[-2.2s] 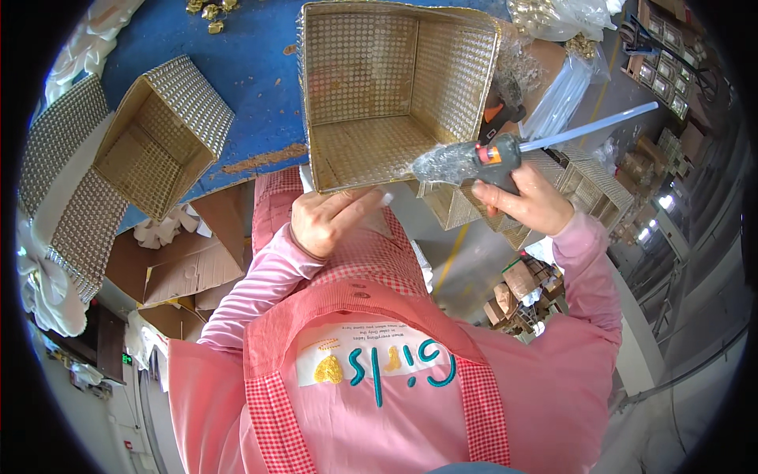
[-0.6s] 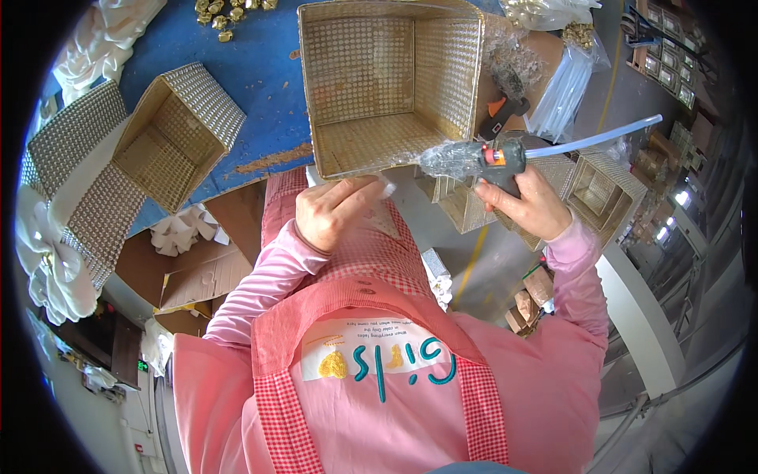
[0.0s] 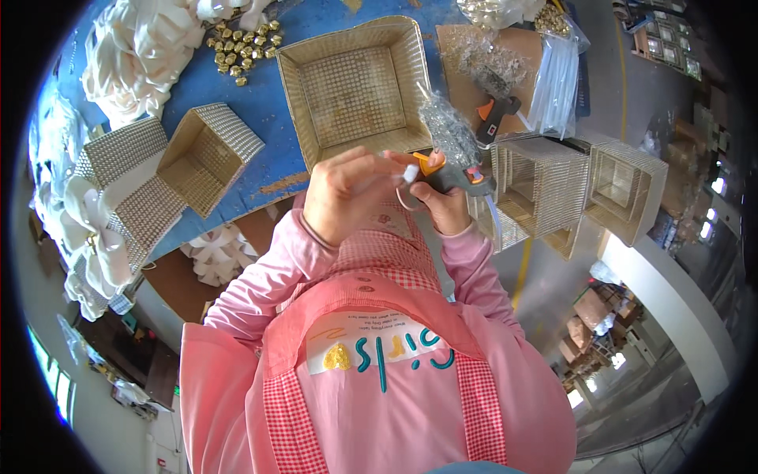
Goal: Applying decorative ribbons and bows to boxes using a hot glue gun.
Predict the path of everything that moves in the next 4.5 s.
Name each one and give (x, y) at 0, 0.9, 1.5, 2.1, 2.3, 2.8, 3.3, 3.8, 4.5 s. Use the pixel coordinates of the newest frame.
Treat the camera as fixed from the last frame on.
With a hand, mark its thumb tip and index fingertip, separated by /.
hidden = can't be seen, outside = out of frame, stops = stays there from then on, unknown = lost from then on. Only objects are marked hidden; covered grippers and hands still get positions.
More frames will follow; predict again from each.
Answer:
large gold woven box: (354, 95) (354, 95) (354, 95) (354, 95) (354, 95) (356, 85) (353, 87) (369, 119) (366, 83)
gray hot glue gun: (451, 148) (424, 173) (413, 162) (417, 160) (419, 161) (407, 164) (470, 153) (516, 155) (517, 147)
white ribbon strip: (410, 174) (378, 165) (377, 161) (375, 156) (378, 157) (372, 167) (372, 154) (368, 118) (357, 83)
left hand: (392, 182)/(403, 168) (382, 146)/(381, 140) (389, 160)/(386, 156) (164, 101)/(156, 91) (170, 108)/(154, 90) (389, 162)/(387, 147) (373, 160)/(374, 144) (356, 80)/(353, 70) (374, 146)/(365, 136)
right hand: (420, 185)/(415, 164) (393, 186)/(409, 179) (388, 177)/(402, 171) (393, 177)/(406, 171) (394, 177)/(408, 170) (387, 179)/(399, 171) (447, 160)/(457, 153) (494, 160)/(500, 154) (499, 156)/(504, 152)

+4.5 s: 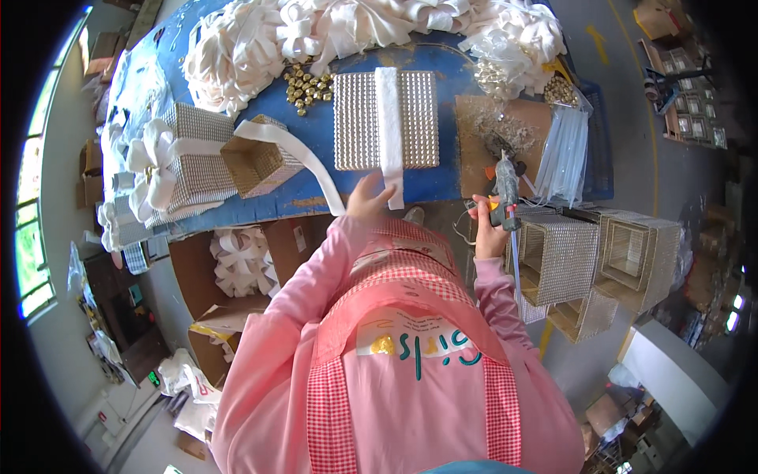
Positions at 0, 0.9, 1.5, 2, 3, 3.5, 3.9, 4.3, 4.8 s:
gray hot glue gun: (507, 193) (457, 93) (431, 72) (421, 81) (465, 127) (459, 125) (457, 129) (453, 126) (469, 149)
white ribbon strip: (390, 133) (362, 31) (373, 19) (374, 18) (392, 144) (396, 127) stops
left hand: (393, 185)/(388, 178) (345, 25)/(350, 24) (367, 4)/(371, 2) outside (402, 225)/(404, 222) (405, 191)/(404, 188) (392, 145)/(399, 142) (406, 148)/(404, 116) (363, 171)/(347, 148)
right hand: (490, 200)/(496, 198) (464, 128)/(472, 110) (433, 91)/(450, 80) (428, 92)/(437, 83) (447, 142)/(459, 140) (445, 142)/(458, 137) (445, 144)/(456, 141) (445, 143)/(456, 139) (460, 158)/(463, 157)

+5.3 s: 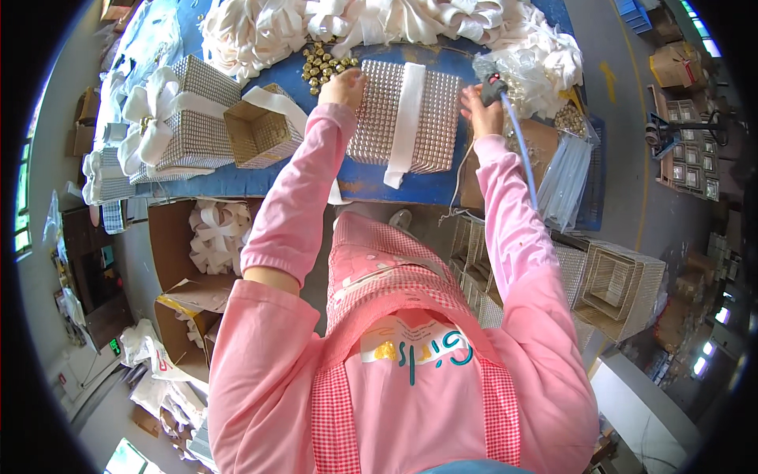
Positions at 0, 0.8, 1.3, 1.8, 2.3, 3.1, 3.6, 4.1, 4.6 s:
gray hot glue gun: (489, 79) (511, 162) (482, 117) (466, 92) (451, 92) (473, 78) (508, 128) (474, 139) (469, 138)
white ribbon strip: (406, 122) (404, 131) (417, 63) (427, 56) (427, 55) (417, 52) (416, 80) (409, 130) (405, 122)
left hand: (369, 78)/(363, 75) (397, 188)/(397, 188) (423, 41)/(420, 42) (446, 21)/(441, 33) (453, 18)/(444, 30) (455, 9)/(448, 16) (428, 96)/(428, 93) (406, 200)/(403, 201) (399, 184)/(395, 180)
right hand: (476, 89)/(479, 90) (504, 171)/(502, 168) (482, 141)/(492, 131) (464, 111)/(477, 101) (451, 106)/(464, 99) (466, 96)/(487, 98) (494, 144)/(493, 138) (455, 153)/(469, 150) (452, 151)/(467, 149)

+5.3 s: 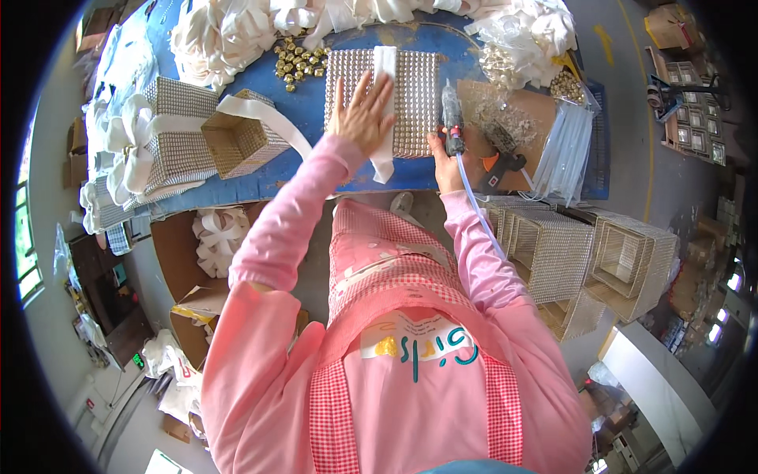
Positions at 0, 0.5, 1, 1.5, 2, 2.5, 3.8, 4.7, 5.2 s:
gray hot glue gun: (451, 120) (467, 139) (463, 56) (512, 116) (481, 153) (422, 146) (433, 143) (457, 65) (435, 64)
white ribbon strip: (385, 109) (383, 110) (384, 111) (388, 98) (389, 92) (394, 84) (393, 87) (387, 34) (389, 29)
left hand: (399, 113)/(397, 80) (344, 161)/(322, 137) (346, 72)/(337, 75) (380, 161)/(412, 143) (378, 110)/(385, 108) (381, 99)/(390, 104) (384, 92)/(392, 99) (389, 6)/(387, 0) (392, 2)/outside
right hand: (436, 139)/(454, 135) (452, 149)/(457, 145) (453, 69)/(461, 69) (500, 120)/(500, 118) (476, 173)/(471, 168) (426, 167)/(438, 154) (439, 162)/(451, 157) (455, 89)/(473, 80) (438, 81)/(451, 73)

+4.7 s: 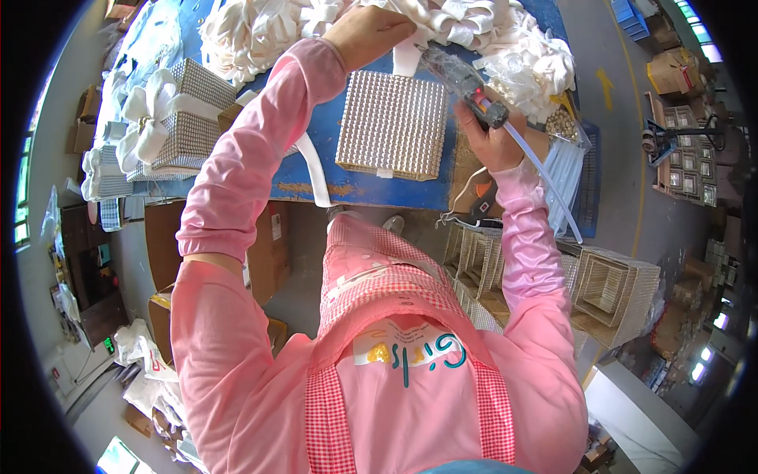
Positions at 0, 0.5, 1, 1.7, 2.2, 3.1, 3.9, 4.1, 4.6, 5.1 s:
gray hot glue gun: (464, 87) (444, 87) (435, 88) (452, 145) (452, 146) (453, 145) (451, 145) (450, 145) (446, 144) (467, 130)
white ribbon strip: (407, 55) (409, 50) (411, 55) (396, 122) (397, 122) (396, 124) (396, 124) (395, 125) (392, 118) (391, 113)
left hand: (413, 29)/(411, 25) (417, 26)/(412, 22) (415, 36)/(413, 33) (392, 169)/(391, 167) (397, 175)/(394, 172) (391, 171)/(394, 173) (392, 183)/(391, 181) (391, 124)/(393, 113) (402, 174)/(404, 139) (354, 151)/(350, 129)
right hand: (460, 107)/(476, 102) (445, 102)/(457, 96) (436, 100)/(453, 98) (440, 155)/(453, 157) (440, 154)/(450, 156) (438, 153)/(453, 156) (438, 156)/(452, 157) (438, 157)/(449, 158) (437, 154)/(448, 155) (453, 136)/(457, 138)

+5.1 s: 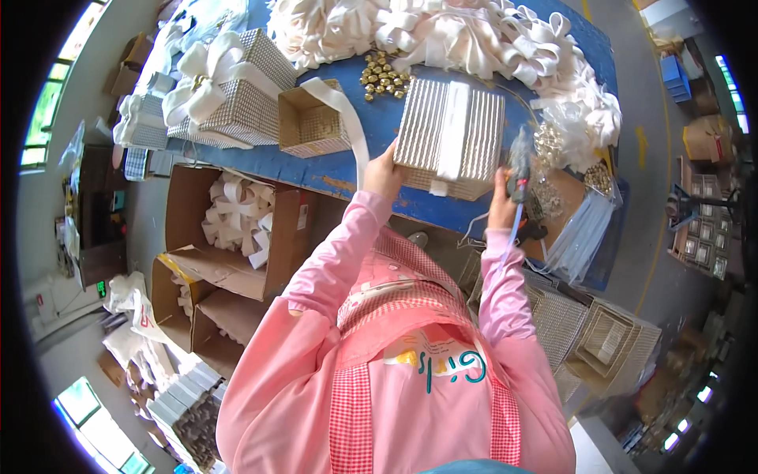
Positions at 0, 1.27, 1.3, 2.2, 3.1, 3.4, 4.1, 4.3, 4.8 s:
gray hot glue gun: (520, 166) (546, 214) (542, 212) (495, 222) (473, 203) (491, 190) (471, 196) (476, 193) (466, 180)
white ribbon strip: (451, 133) (492, 151) (492, 151) (492, 151) (492, 151) (494, 149) (493, 145) stops
white ribbon strip: (349, 115) (353, 131) (348, 133) (393, 167) (371, 130) (365, 115) (361, 115) stops
left hand: (408, 161)/(409, 139) (375, 216)/(372, 205) (377, 218)/(375, 209) (427, 215)/(439, 207) (433, 224)/(436, 215) (414, 221)/(422, 203) (409, 209)/(421, 197) (406, 210)/(420, 198) (408, 204)/(415, 200)
right hand: (506, 169)/(508, 171) (536, 218)/(535, 220) (534, 218)/(534, 220) (464, 239)/(470, 233) (465, 223)/(473, 210) (492, 199)/(490, 209) (470, 199)/(478, 212) (472, 197)/(483, 206) (467, 184)/(476, 191)

